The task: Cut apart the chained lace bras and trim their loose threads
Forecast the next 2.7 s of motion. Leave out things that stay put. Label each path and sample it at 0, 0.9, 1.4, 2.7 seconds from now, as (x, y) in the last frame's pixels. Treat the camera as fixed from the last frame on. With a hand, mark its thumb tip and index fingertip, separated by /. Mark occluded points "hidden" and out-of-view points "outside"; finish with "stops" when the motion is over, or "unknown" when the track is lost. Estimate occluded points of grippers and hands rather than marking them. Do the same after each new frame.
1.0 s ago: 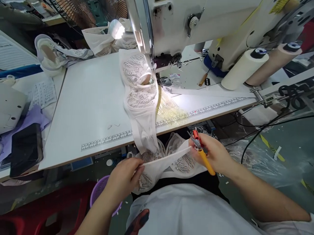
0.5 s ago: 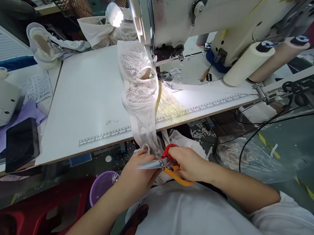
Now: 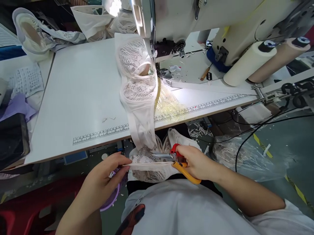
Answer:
scissors with orange and red handles: (177, 161) (188, 151) (188, 156) (191, 156)
pale lace bra: (156, 164) (167, 173) (167, 170) (166, 170)
left hand: (127, 167)/(130, 165) (167, 160)/(168, 153) (170, 155)/(168, 161) (165, 155)/(161, 160)
right hand: (178, 168)/(180, 163) (170, 159)/(174, 155) (189, 178)/(185, 163) (182, 165)/(194, 163)

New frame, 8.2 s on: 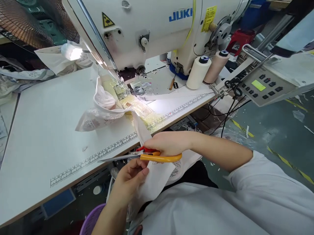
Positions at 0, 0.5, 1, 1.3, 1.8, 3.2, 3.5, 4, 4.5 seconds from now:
scissors with orange and red handles: (141, 155) (137, 158) (138, 163) (168, 149) (162, 174) (170, 156) (184, 143) (161, 169) (164, 170)
pale lace bra: (156, 178) (154, 176) (156, 178) (148, 180) (141, 188) (152, 178) (154, 174) (150, 184) (143, 186)
left hand: (148, 168)/(145, 170) (151, 166)/(147, 166) (153, 165)/(153, 165) (143, 166)/(141, 172) (137, 171)/(134, 179) (139, 177)/(143, 178) (133, 178)/(134, 184) (137, 184)/(143, 184) (109, 209)/(124, 210)
right hand: (153, 159)/(156, 158) (152, 161)/(153, 158) (151, 167)/(154, 162) (160, 170)/(162, 159) (163, 192)/(173, 177) (166, 162)/(167, 160) (178, 145)/(178, 142) (160, 179)/(160, 173) (167, 180)/(168, 172)

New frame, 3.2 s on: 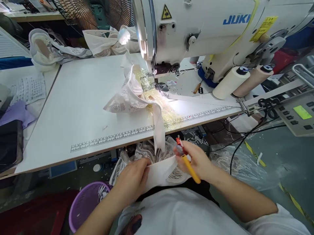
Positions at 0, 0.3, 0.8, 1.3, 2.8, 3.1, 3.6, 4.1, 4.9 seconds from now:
scissors with orange and red handles: (184, 157) (200, 148) (170, 166) (174, 168) (195, 172) (195, 157) (194, 153) (191, 149) (187, 167)
pale lace bra: (161, 172) (163, 169) (157, 177) (152, 176) (166, 179) (176, 180) (175, 175) (173, 179) (168, 180)
left hand: (148, 167)/(150, 169) (142, 166)/(141, 172) (146, 173)/(150, 175) (120, 187)/(133, 192) (158, 166)/(159, 155) (171, 166)/(177, 153) (173, 164)/(174, 155) (176, 161)/(175, 166) (174, 157)/(167, 162)
right hand: (178, 161)/(181, 159) (193, 148)/(193, 145) (167, 175)/(168, 170) (174, 178)/(178, 171) (185, 175)/(188, 175) (179, 165)/(180, 158) (178, 155)/(180, 154) (176, 157)/(178, 154) (187, 185)/(192, 175)

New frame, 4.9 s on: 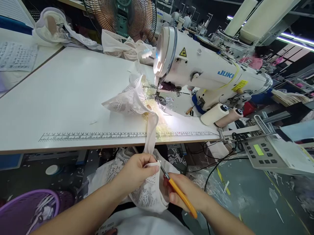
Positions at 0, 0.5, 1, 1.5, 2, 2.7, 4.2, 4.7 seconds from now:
scissors with orange and red handles: (171, 181) (169, 181) (171, 177) (158, 188) (162, 188) (169, 189) (199, 180) (196, 186)
pale lace bra: (151, 192) (148, 192) (146, 193) (138, 187) (136, 184) (136, 189) (145, 179) (130, 199)
left hand: (161, 168)/(154, 172) (160, 168)/(151, 170) (156, 167)/(147, 172) (140, 170)/(139, 174) (135, 165)/(130, 164) (123, 175)/(121, 174) unknown
right hand: (168, 200)/(172, 192) (162, 196)/(174, 191) (162, 184)/(174, 186) (153, 192)/(161, 192) (159, 190)/(161, 186) (156, 188)/(161, 190) (190, 178)/(192, 179) (183, 187)/(187, 185)

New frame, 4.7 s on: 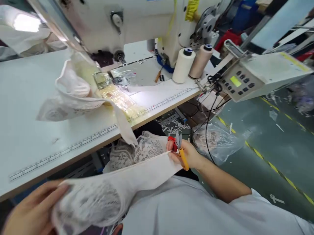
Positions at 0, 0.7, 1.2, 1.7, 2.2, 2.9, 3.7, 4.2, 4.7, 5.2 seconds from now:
scissors with orange and red handles: (180, 149) (170, 146) (168, 140) (167, 142) (166, 147) (167, 150) (175, 142) (167, 152) (167, 155) (170, 145)
pale lace bra: (115, 193) (137, 161) (153, 156) (155, 155) (150, 158) (150, 159) (153, 157) (151, 165) (150, 165) (152, 163)
right hand: (169, 156)/(171, 153) (164, 148)/(166, 145) (160, 144)/(164, 142) (159, 147)/(164, 143) (164, 162)/(167, 148) (164, 166)/(172, 152) (165, 154)/(170, 144) (166, 169)/(171, 154) (165, 168)/(172, 157) (162, 160)/(164, 144)

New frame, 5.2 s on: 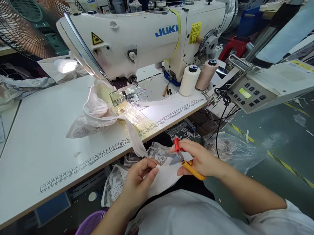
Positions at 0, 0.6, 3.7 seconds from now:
scissors with orange and red handles: (182, 159) (190, 161) (186, 159)
pale lace bra: (164, 178) (148, 185) (140, 197)
left hand: (156, 169)/(156, 173) (137, 179)/(141, 182) unknown
right hand: (175, 176)/(177, 158) (179, 163)/(180, 160) (176, 173)/(181, 169)

